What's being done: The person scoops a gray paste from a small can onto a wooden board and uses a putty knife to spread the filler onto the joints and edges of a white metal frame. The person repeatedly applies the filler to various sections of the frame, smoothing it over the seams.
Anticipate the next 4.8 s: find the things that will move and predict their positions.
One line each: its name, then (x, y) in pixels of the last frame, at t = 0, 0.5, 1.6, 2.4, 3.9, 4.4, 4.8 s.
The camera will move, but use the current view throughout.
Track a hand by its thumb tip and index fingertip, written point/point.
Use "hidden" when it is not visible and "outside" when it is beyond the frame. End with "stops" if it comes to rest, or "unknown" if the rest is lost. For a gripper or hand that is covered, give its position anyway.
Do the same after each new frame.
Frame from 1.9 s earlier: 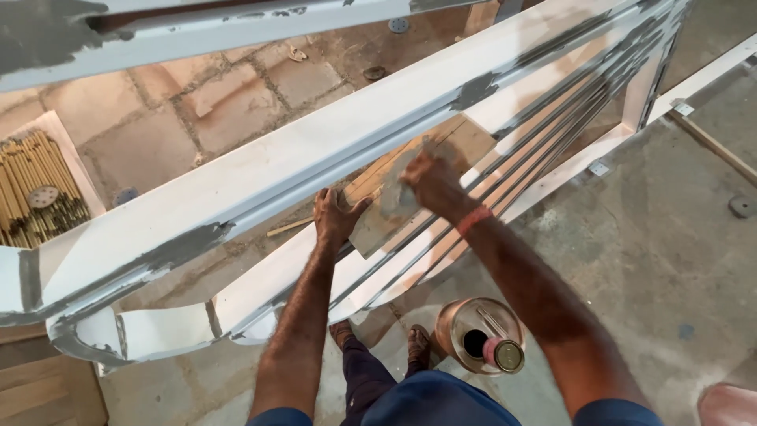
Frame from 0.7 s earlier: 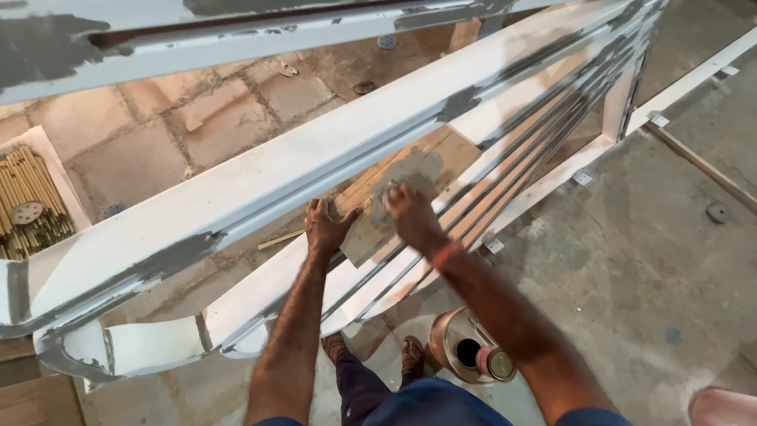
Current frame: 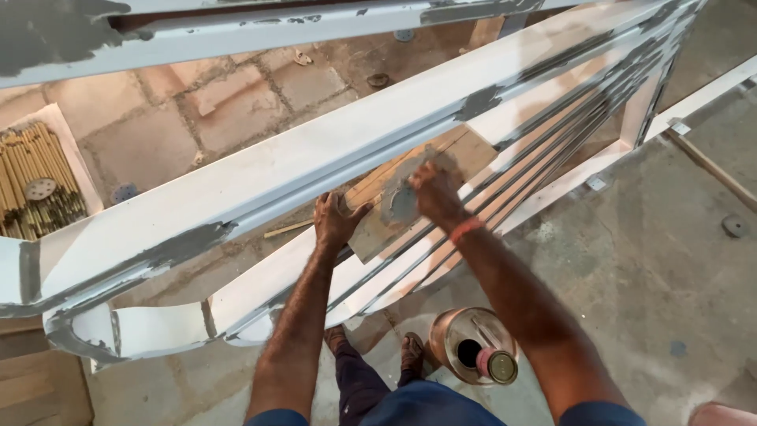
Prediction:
small flat metal putty knife: (416, 174) (411, 183) (407, 201) (408, 225) (405, 210) (402, 212) (444, 253)
left hand: (371, 208)/(343, 197) (368, 207)/(342, 198) (367, 206)/(339, 197) (367, 204)/(337, 195) (363, 205)/(335, 197) (364, 205)/(336, 195) (351, 211)/(321, 195)
right hand: (422, 187)/(414, 186) (419, 198)/(408, 182) (409, 206)/(405, 201) (422, 237)/(408, 219) (410, 220)/(405, 219) (408, 229)/(400, 226) (453, 254)/(447, 249)

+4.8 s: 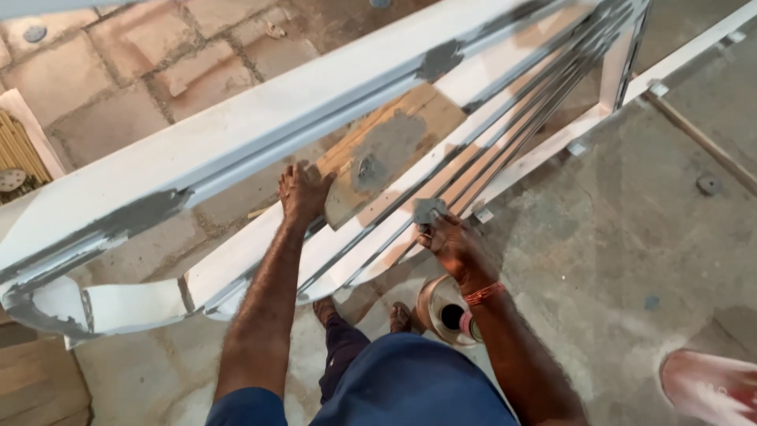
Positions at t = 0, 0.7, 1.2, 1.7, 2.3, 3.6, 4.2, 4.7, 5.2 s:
small flat metal putty knife: (428, 213) (422, 295) (342, 361) (241, 384) (163, 346) (111, 329) (94, 327) (91, 330) (150, 322)
left hand: (336, 177)/(305, 163) (271, 386)/(244, 381) outside/(194, 424) outside outside (30, 273)/(3, 224) (24, 273)/(2, 215) (19, 283)/outside (17, 279)/(1, 221)
right hand: (437, 214)/(431, 210) (425, 299)/(424, 284) (351, 359)/(347, 352) (242, 382)/(240, 375) (163, 356)/(158, 343) (107, 331)/(110, 327) (91, 331)/(90, 325) (88, 337)/(93, 331) (148, 326)/(152, 321)

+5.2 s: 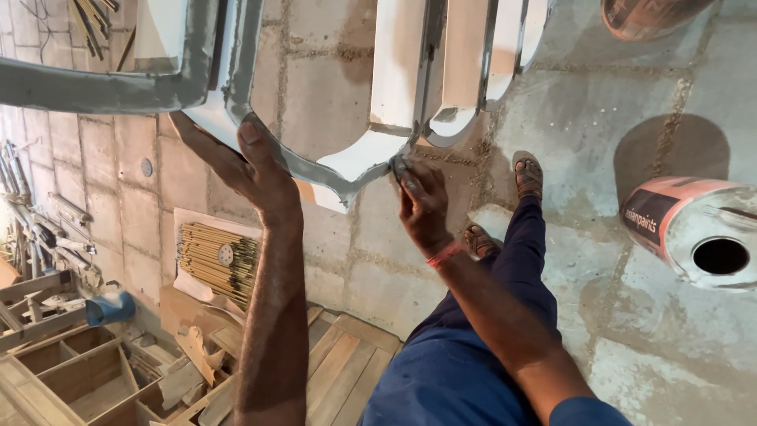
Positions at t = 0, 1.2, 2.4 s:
small flat metal putty knife: (399, 169) (392, 175) (453, 175)
left hand: (240, 129)/(179, 113) (241, 123)/(178, 110) (254, 134)/(187, 121)
right hand: (402, 177)/(399, 165) (400, 178)/(396, 169) (449, 178)/(449, 173)

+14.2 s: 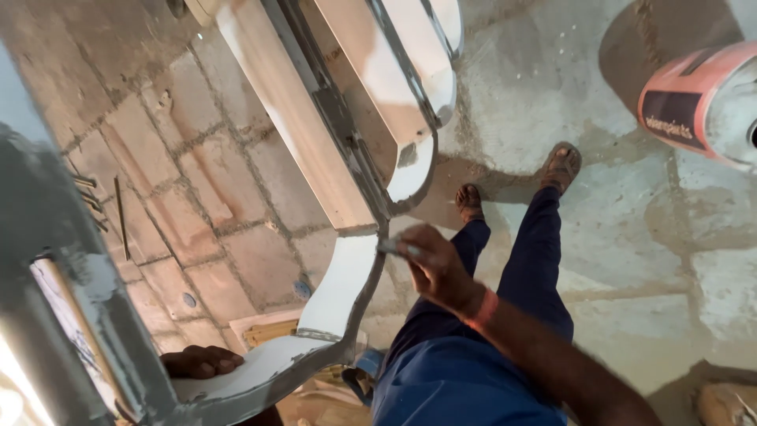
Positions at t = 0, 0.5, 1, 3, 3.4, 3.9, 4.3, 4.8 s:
small flat metal putty knife: (400, 250) (452, 245) (655, 181) outside outside outside outside outside
left hand: (215, 421)/(205, 401) (201, 425)/(190, 403) (175, 412)/(166, 374) outside outside outside outside outside
right hand: (404, 252)/(395, 244) (451, 251)/(443, 246) (660, 190)/(648, 175) outside outside outside outside outside

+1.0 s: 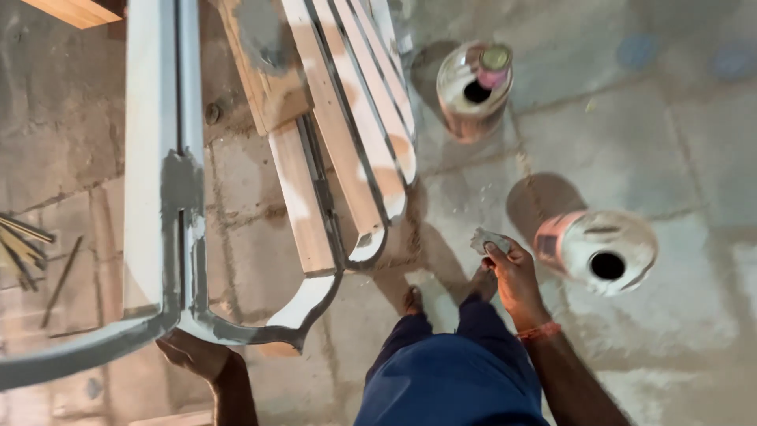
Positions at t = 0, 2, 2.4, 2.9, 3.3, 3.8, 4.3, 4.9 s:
small flat metal putty knife: (488, 243) (598, 87) (496, 14) outside outside outside outside (394, 18)
left hand: (169, 331)/(164, 312) (384, 75)/(369, 77) (371, 95)/(356, 107) (309, 105)/(258, 92) (309, 71)/(261, 53) (308, 57)/(266, 45) (310, 55)/(268, 41) (356, 89)/(308, 101)
right hand: (490, 247)/(486, 240) (586, 73)/(580, 69) (500, 8)/(495, 6) outside outside outside outside (395, 17)/(388, 20)

